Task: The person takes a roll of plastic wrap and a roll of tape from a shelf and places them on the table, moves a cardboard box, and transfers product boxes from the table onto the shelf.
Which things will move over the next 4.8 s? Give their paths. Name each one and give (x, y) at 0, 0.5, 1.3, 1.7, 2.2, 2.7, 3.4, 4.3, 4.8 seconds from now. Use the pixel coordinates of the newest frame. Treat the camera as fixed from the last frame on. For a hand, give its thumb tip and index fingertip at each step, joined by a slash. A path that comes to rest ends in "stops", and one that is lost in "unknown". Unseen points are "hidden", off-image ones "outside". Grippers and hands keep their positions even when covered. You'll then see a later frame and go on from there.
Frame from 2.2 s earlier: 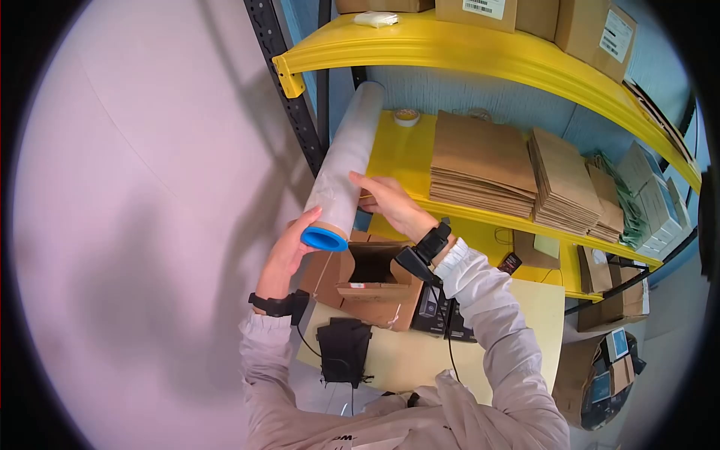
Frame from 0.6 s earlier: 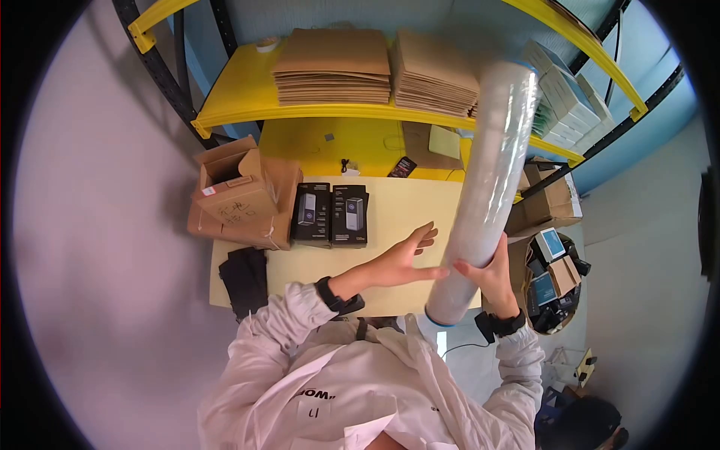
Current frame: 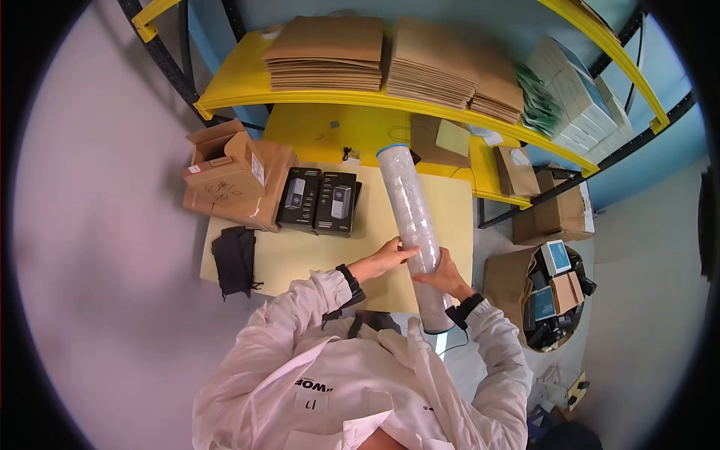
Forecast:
roll of clear plastic wrap: (415, 234) (398, 227) (391, 224) (394, 226) (387, 227) stops
small open cardboard box: (225, 164) (225, 164) (225, 164) (225, 164) (225, 164) (225, 164) (225, 164) (196, 171) (188, 167)
left hand: (419, 249)/(417, 243) (398, 234)/(393, 236) (395, 243)/(387, 237) (385, 248)/(381, 246) (364, 216)/(371, 217) (284, 188)/(288, 201) (194, 183)/(186, 181) (162, 179)/(157, 176) (153, 172)/(148, 166)
right hand: (414, 277)/(437, 250) (394, 260)/(414, 241) (389, 262)/(415, 239) (393, 251)/(425, 230) (394, 202)/(405, 195) (351, 145)/(355, 151) (279, 81)/(287, 91) (218, 68)/(229, 50) (227, 62)/(247, 42)

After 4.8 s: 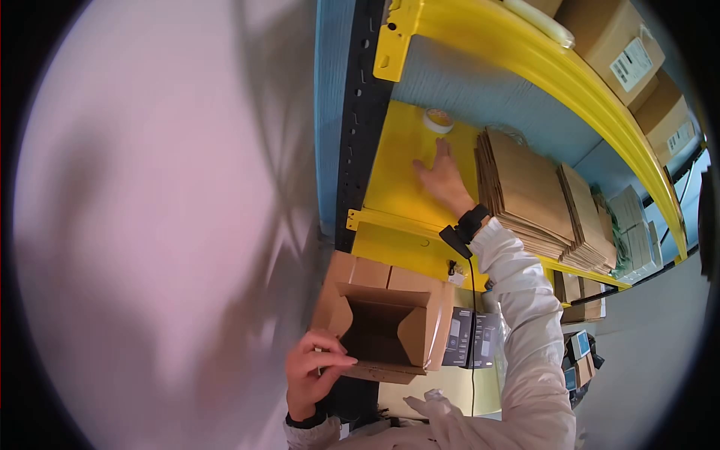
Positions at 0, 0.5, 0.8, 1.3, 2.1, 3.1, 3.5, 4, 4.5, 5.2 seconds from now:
roll of tape: (439, 120) (439, 120) (427, 134) (399, 166) (514, 321) (533, 363) (527, 362) hidden hidden (525, 362)
small open cardboard box: (380, 334) (372, 324) (371, 321) (374, 317) (392, 333) (529, 352) (545, 359) (543, 359) (566, 367) (551, 329)
left hand: (352, 361)/(351, 360) (342, 341)/(329, 328) (344, 338)/(330, 327) (355, 336)/(341, 323) (394, 372)/(386, 372) (547, 382)/(548, 381) (561, 379)/(561, 376) (564, 383)/(569, 380) (570, 380)/(575, 375) (510, 386)/(508, 382)
right hand: (415, 162)/(439, 141) (414, 136)/(437, 120) (424, 139)/(436, 123) (401, 181)/(399, 165) (513, 341)/(520, 332) (532, 372)/(531, 371) (525, 372)/(526, 371) (554, 364)/(550, 360) (568, 393)/(583, 355) (551, 350)/(568, 335)

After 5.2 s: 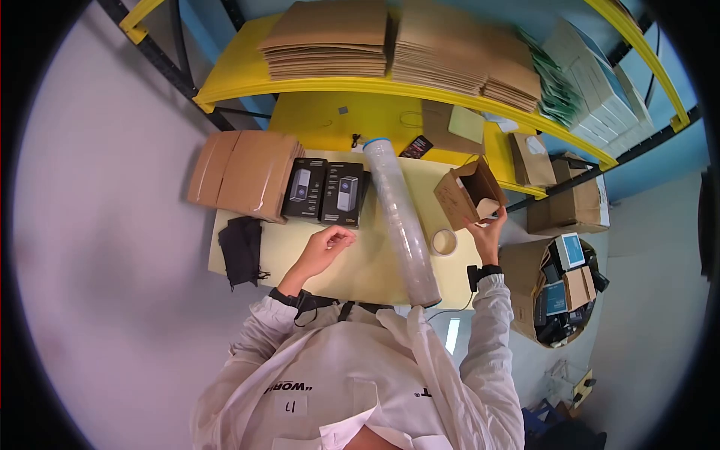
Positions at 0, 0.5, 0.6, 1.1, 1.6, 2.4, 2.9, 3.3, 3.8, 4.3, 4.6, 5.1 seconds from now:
black product box: (343, 193) (343, 193) (343, 193) (343, 193) (339, 197) (234, 122) (225, 80) (236, 71) (239, 67) (237, 62) (244, 55) (247, 52)
left hand: (349, 241)/(352, 237) (320, 227)/(323, 236) (320, 224)/(324, 236) (325, 218)/(331, 223) (325, 229)/(331, 237) (214, 167)/(225, 156) (198, 108)/(214, 107) (210, 92)/(224, 94) (215, 87)/(225, 92) (219, 81)/(220, 79) (225, 73)/(226, 71) (225, 75)/(219, 74)
right hand: (465, 219)/(498, 204) (460, 228)/(507, 213) (450, 229)/(492, 216) (357, 217)/(369, 210) (356, 221)/(367, 213) (243, 152)/(257, 133) (230, 104)/(244, 92) (244, 95)/(252, 85) (249, 101)/(255, 80) (244, 109)/(245, 80) (243, 101)/(250, 74) (255, 112)/(263, 86)

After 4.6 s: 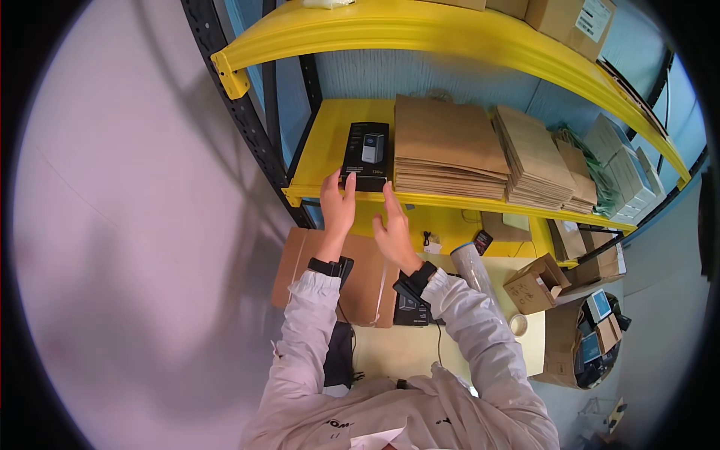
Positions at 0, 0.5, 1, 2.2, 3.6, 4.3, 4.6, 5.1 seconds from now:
black product box: (367, 155) (375, 172) stops
black product box: (409, 304) (409, 304) (409, 304) (420, 306) (394, 233) (362, 148) (360, 142) (362, 136)
left hand: (351, 175)/(343, 169) (352, 178)/(336, 172) (423, 333)/(426, 321) (411, 329)/(408, 333) (399, 287)/(379, 256) (338, 174)/(339, 168) (339, 162)/(341, 160) (338, 153)/(345, 153)
right hand: (379, 216)/(388, 185) (395, 230)/(402, 201) (458, 293)/(458, 282) (431, 288)/(436, 270) (426, 267)/(421, 253) (387, 190)/(391, 171) (386, 179)/(389, 163) (382, 170)/(388, 153)

